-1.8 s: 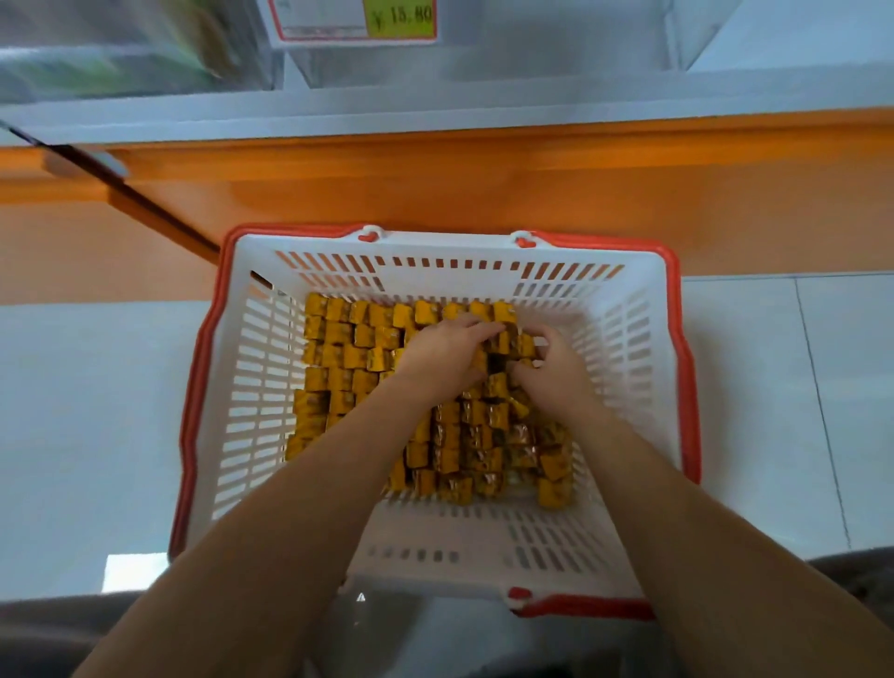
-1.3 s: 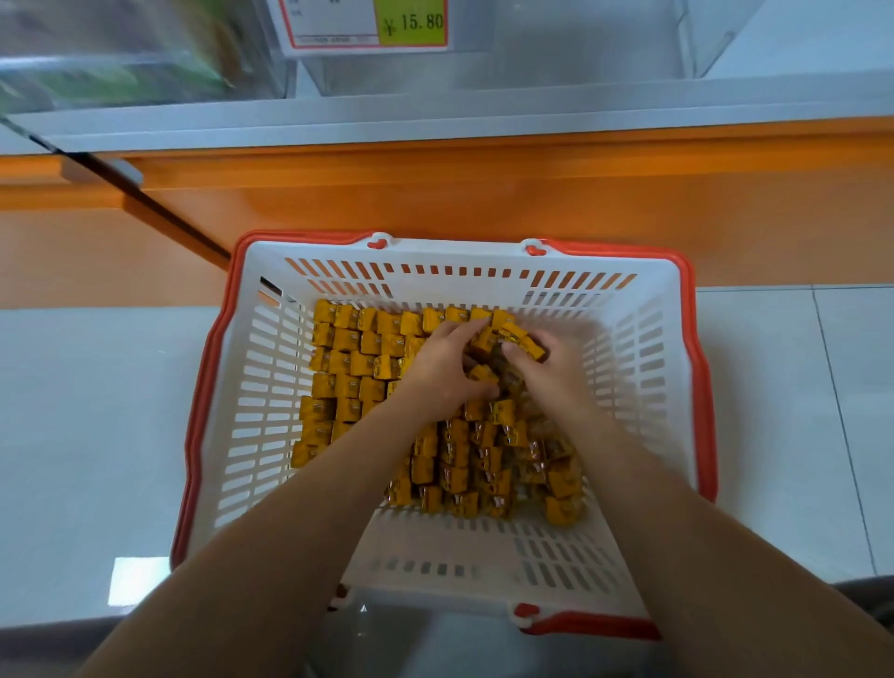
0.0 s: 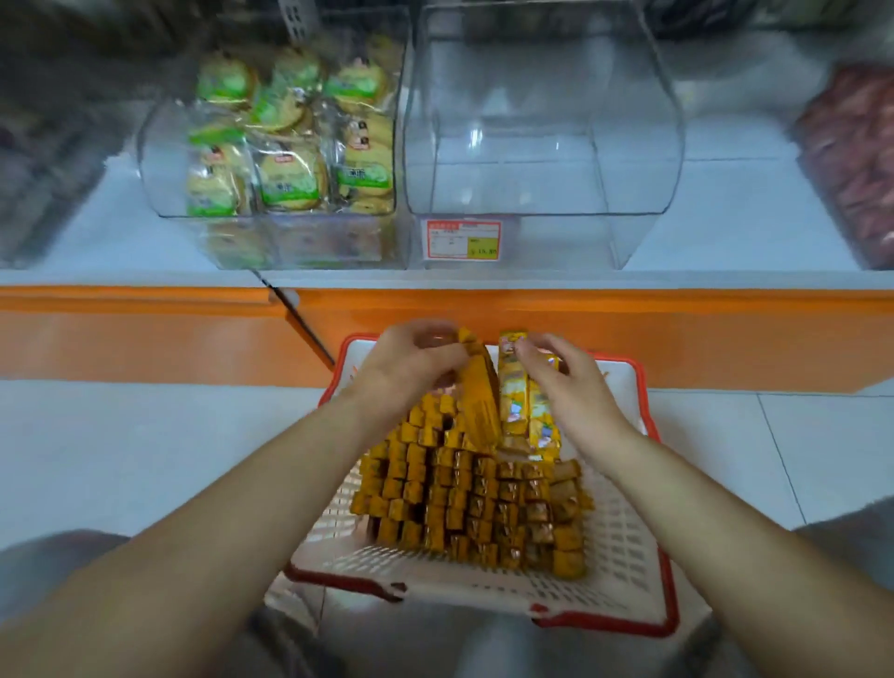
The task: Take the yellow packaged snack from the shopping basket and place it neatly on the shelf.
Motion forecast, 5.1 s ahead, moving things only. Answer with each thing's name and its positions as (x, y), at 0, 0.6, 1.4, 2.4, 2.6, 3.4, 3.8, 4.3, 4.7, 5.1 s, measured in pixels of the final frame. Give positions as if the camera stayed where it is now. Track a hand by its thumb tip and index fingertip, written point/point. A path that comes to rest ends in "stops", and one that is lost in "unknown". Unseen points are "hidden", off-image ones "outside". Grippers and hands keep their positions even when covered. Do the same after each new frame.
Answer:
yellow snack packet: (543, 412) (593, 419) (564, 333) (521, 121) (487, 102) (438, 93) (436, 83) stops
yellow snack packet: (513, 389) (554, 333) (523, 310) (374, 200) (353, 198) (346, 181) (406, 176) (466, 184) (511, 82) (478, 60)
yellow snack packet: (478, 391) (495, 346) (466, 331) (336, 226) (322, 223) (316, 210) (372, 221) (401, 247) (382, 229) (331, 202)
left hand: (473, 364)/(470, 341) (498, 238)/(504, 244) (534, 256)/(523, 211) (371, 148)/(345, 106) (343, 144)/(315, 101) (334, 133)/(304, 94) (405, 137)/(380, 106) (434, 159)/(421, 135) (413, 150)/(396, 134) (349, 117)/(331, 106)
right hand: (512, 337)/(506, 340) (578, 244)/(536, 269) (543, 215)/(488, 246) (515, 156)/(539, 101) (480, 106)/(495, 57) (438, 78)/(463, 71) (421, 136)/(415, 133) (474, 199)/(462, 164) (521, 84)/(546, 23) (485, 55)/(490, 25)

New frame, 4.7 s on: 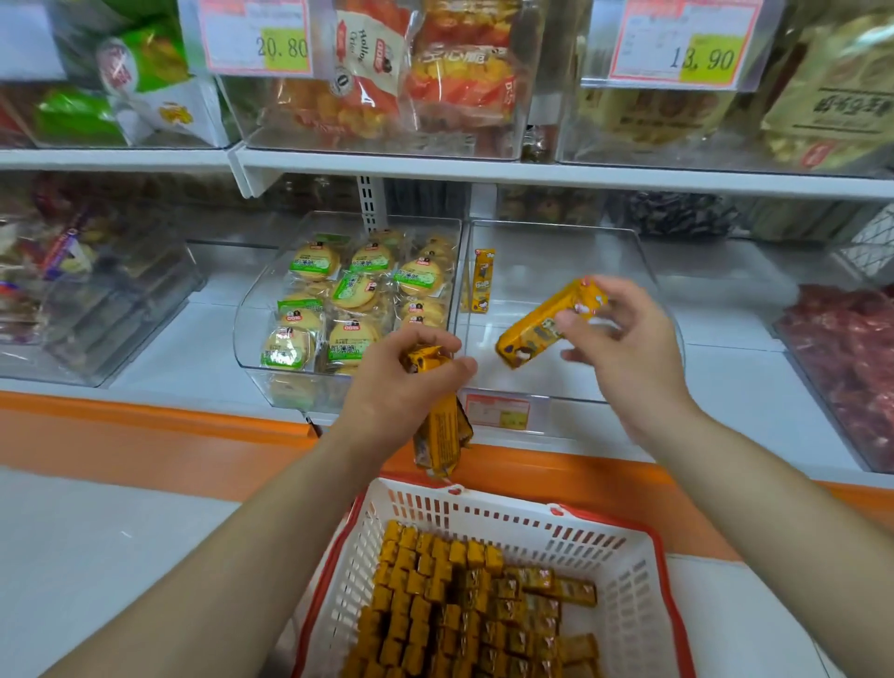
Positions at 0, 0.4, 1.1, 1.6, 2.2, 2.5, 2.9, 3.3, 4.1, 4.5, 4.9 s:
yellow snack packet: (550, 323) (516, 268) (499, 279) stops
yellow snack packet: hidden hidden hidden hidden (510, 391) (544, 357) (544, 285) (522, 280) stops
yellow snack packet: (441, 418) (400, 388) (403, 389) (476, 417) (474, 398) (458, 384) (415, 353) (418, 356) (492, 393) (531, 397) (508, 386)
left hand: (472, 361)/(461, 349) (423, 326)/(411, 317) (426, 332)/(415, 323) (497, 358)/(485, 366) (498, 380)/(476, 342) (477, 363)/(461, 322) (436, 329)/(414, 303) (440, 337)/(415, 307) (526, 398)/(503, 348) (546, 420)/(529, 390) (513, 378)/(490, 349)
right hand: (556, 317)/(576, 284) (519, 263)/(524, 243) (505, 275)/(525, 257) (461, 462)/(466, 402) (513, 401)/(511, 375) (548, 367)/(559, 330) (546, 285)/(558, 260) (523, 273)/(529, 259) (522, 365)/(517, 360) (563, 369)/(564, 356) (528, 402)/(527, 409)

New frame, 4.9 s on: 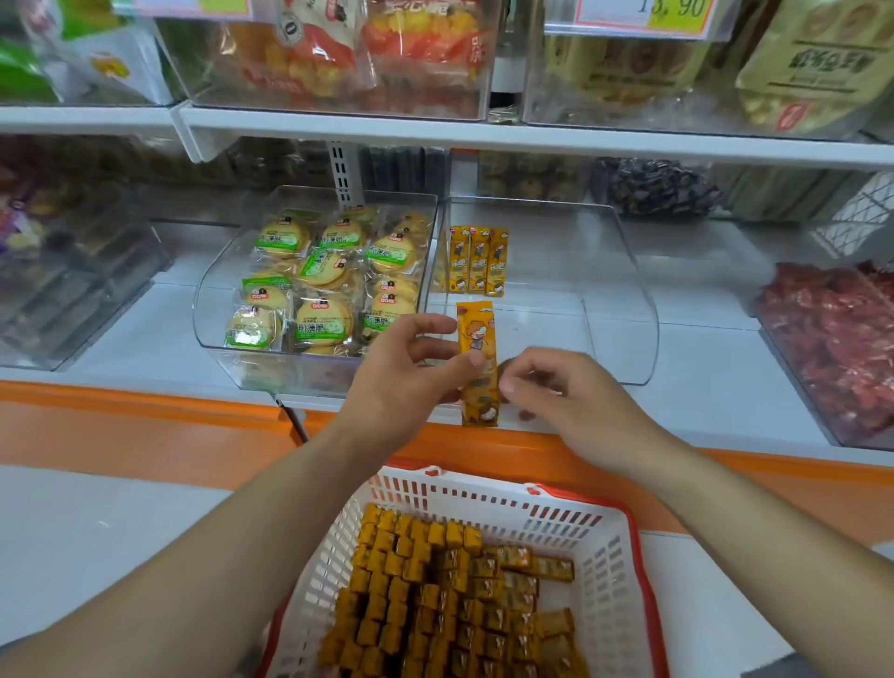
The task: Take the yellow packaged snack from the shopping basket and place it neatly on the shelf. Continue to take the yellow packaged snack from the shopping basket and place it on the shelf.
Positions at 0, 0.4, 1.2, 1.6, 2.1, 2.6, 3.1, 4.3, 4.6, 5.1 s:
yellow snack packet: (478, 363) (489, 332) (515, 264) stops
yellow snack packet: hidden hidden hidden hidden hidden hidden hidden (574, 573) (580, 514) (538, 386)
yellow snack packet: hidden hidden hidden hidden hidden hidden hidden (499, 549) (499, 509) (481, 420)
left hand: (482, 355)/(460, 326) (472, 336)/(457, 303) (447, 361)/(413, 313) (434, 328)/(410, 296) (437, 565)/(423, 532) (472, 595)/(463, 527) (461, 605)/(475, 548) (560, 510)/(512, 452) (561, 450)/(539, 434) (508, 364)/(479, 352)
right hand: (497, 379)/(496, 387) (495, 306)/(495, 274) (515, 251)/(530, 236) (513, 278)/(520, 265) (512, 542)/(505, 541) (474, 583)/(482, 552) (479, 570)/(489, 558) (570, 506)/(544, 485) (569, 446)/(547, 394) (563, 412)/(545, 354)

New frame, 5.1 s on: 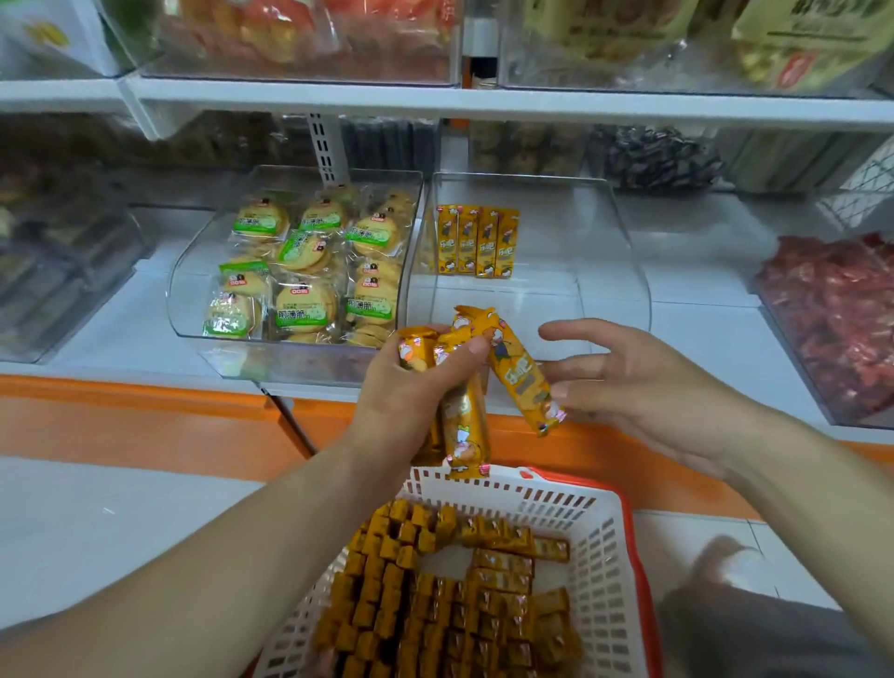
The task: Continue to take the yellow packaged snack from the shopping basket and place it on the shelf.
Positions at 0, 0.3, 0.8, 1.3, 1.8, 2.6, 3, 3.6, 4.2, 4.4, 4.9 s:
yellow snack packet: (520, 372) (515, 389) (527, 284) (530, 240) (524, 248) stops
yellow snack packet: hidden hidden (418, 296) (396, 271) (387, 267) (504, 341) (481, 369) (544, 258) (551, 243) (540, 260) (543, 255)
yellow snack packet: (462, 408) (473, 422) (412, 363) (386, 340) (384, 339) (440, 375) (439, 369) (400, 344) (384, 336) (386, 336) (446, 354)
yellow snack packet: (419, 380) (433, 389) (375, 320) (351, 297) (346, 298) (394, 343) (391, 339) (360, 310) (347, 296) (353, 294) (404, 338)
left hand: (488, 349)/(462, 337) (508, 369)/(474, 345) (448, 303)/(410, 282) (416, 283)/(389, 266) (408, 272)/(379, 259) (466, 306)/(446, 322) (462, 302)/(429, 314) (427, 279)/(390, 279) (409, 276)/(383, 277) (416, 275)/(388, 276) (450, 290)/(445, 314)
right hand: (548, 398)/(531, 337) (507, 403)/(499, 310) (528, 279)/(534, 237) (529, 239)/(549, 211) (524, 242)/(546, 223) (522, 315)/(530, 309) (469, 371)/(481, 331) (554, 254)/(560, 225) (555, 235)/(550, 214) (545, 234)/(548, 221) (506, 295)/(510, 283)

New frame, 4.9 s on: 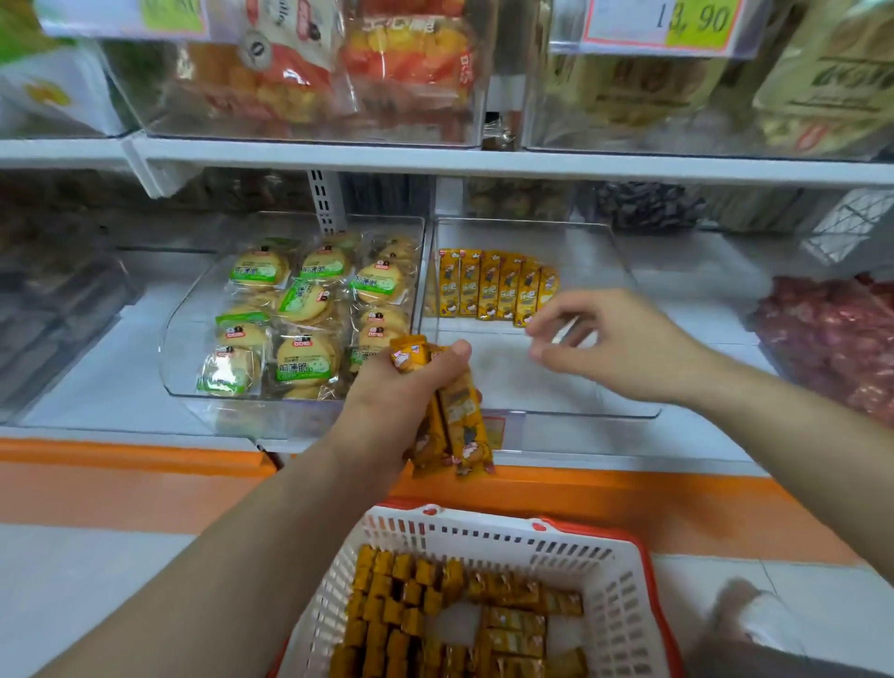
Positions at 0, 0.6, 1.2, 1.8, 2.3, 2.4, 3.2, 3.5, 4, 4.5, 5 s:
yellow snack packet: (462, 412) (542, 431) (589, 359) (585, 283) (575, 290) (577, 289) (577, 289) (577, 289) (577, 289) (590, 281) (649, 281)
yellow snack packet: (419, 398) (474, 440) (469, 421) (415, 353) (442, 369) (449, 374) (562, 405) (607, 370) (719, 303) (709, 302) (702, 292)
left hand: (469, 348)/(461, 370) (516, 400)/(508, 378) (496, 419)/(478, 360) (431, 362)/(415, 326) (449, 384)/(434, 354) (450, 391)/(439, 355) (580, 386)/(544, 354) (622, 350)/(598, 320) (588, 279)/(587, 269) (593, 283)/(598, 259) (637, 307)/(637, 301)
right hand: (526, 351)/(529, 338) (546, 439)/(534, 356) (605, 361)/(621, 313) (586, 277)/(582, 255) (586, 262)/(583, 240) (594, 263)/(595, 246) (568, 438)/(579, 409) (604, 398)/(603, 314) (750, 315)/(722, 282) (713, 320)/(716, 282) (708, 315)/(697, 259)

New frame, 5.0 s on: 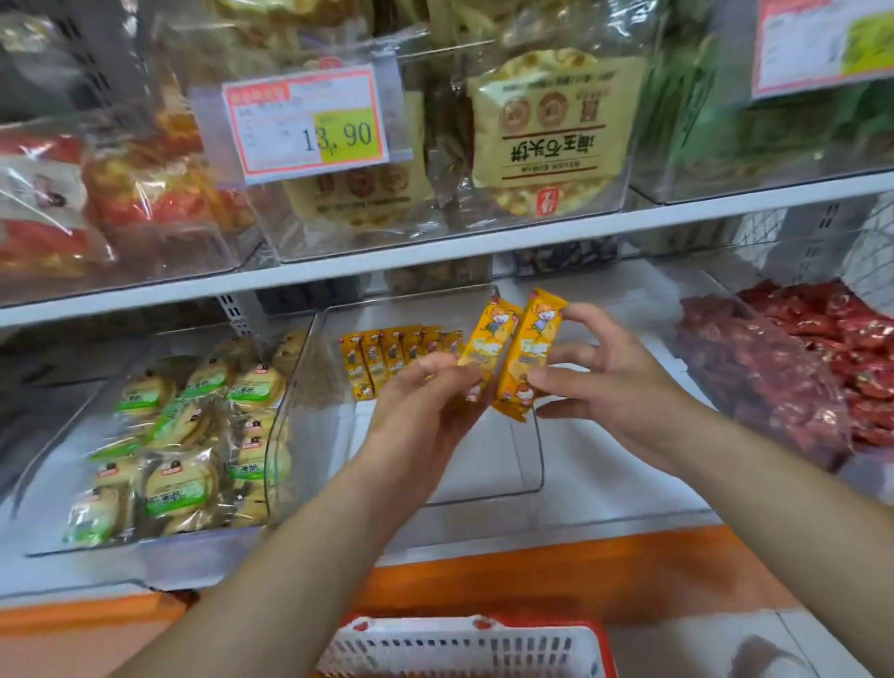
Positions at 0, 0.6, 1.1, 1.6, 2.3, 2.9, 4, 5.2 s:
yellow snack packet: (486, 350) (514, 381) (482, 401) (467, 349) (461, 357) stops
yellow snack packet: (529, 355) (545, 397) (513, 416) (487, 353) stops
left hand: (482, 377)/(474, 374) (517, 424)/(481, 396) (487, 439)/(457, 403) (457, 375)/(446, 323) (449, 372)/(431, 326) (465, 363)/(478, 314) (436, 394)/(426, 329) (453, 372)/(440, 321)
right hand: (530, 381)/(533, 317) (555, 348)/(551, 337) (498, 407)/(492, 369) (467, 343)/(468, 320) (469, 348)/(466, 328) (485, 418)/(494, 337) (490, 458)/(502, 342) (486, 451)/(502, 343)

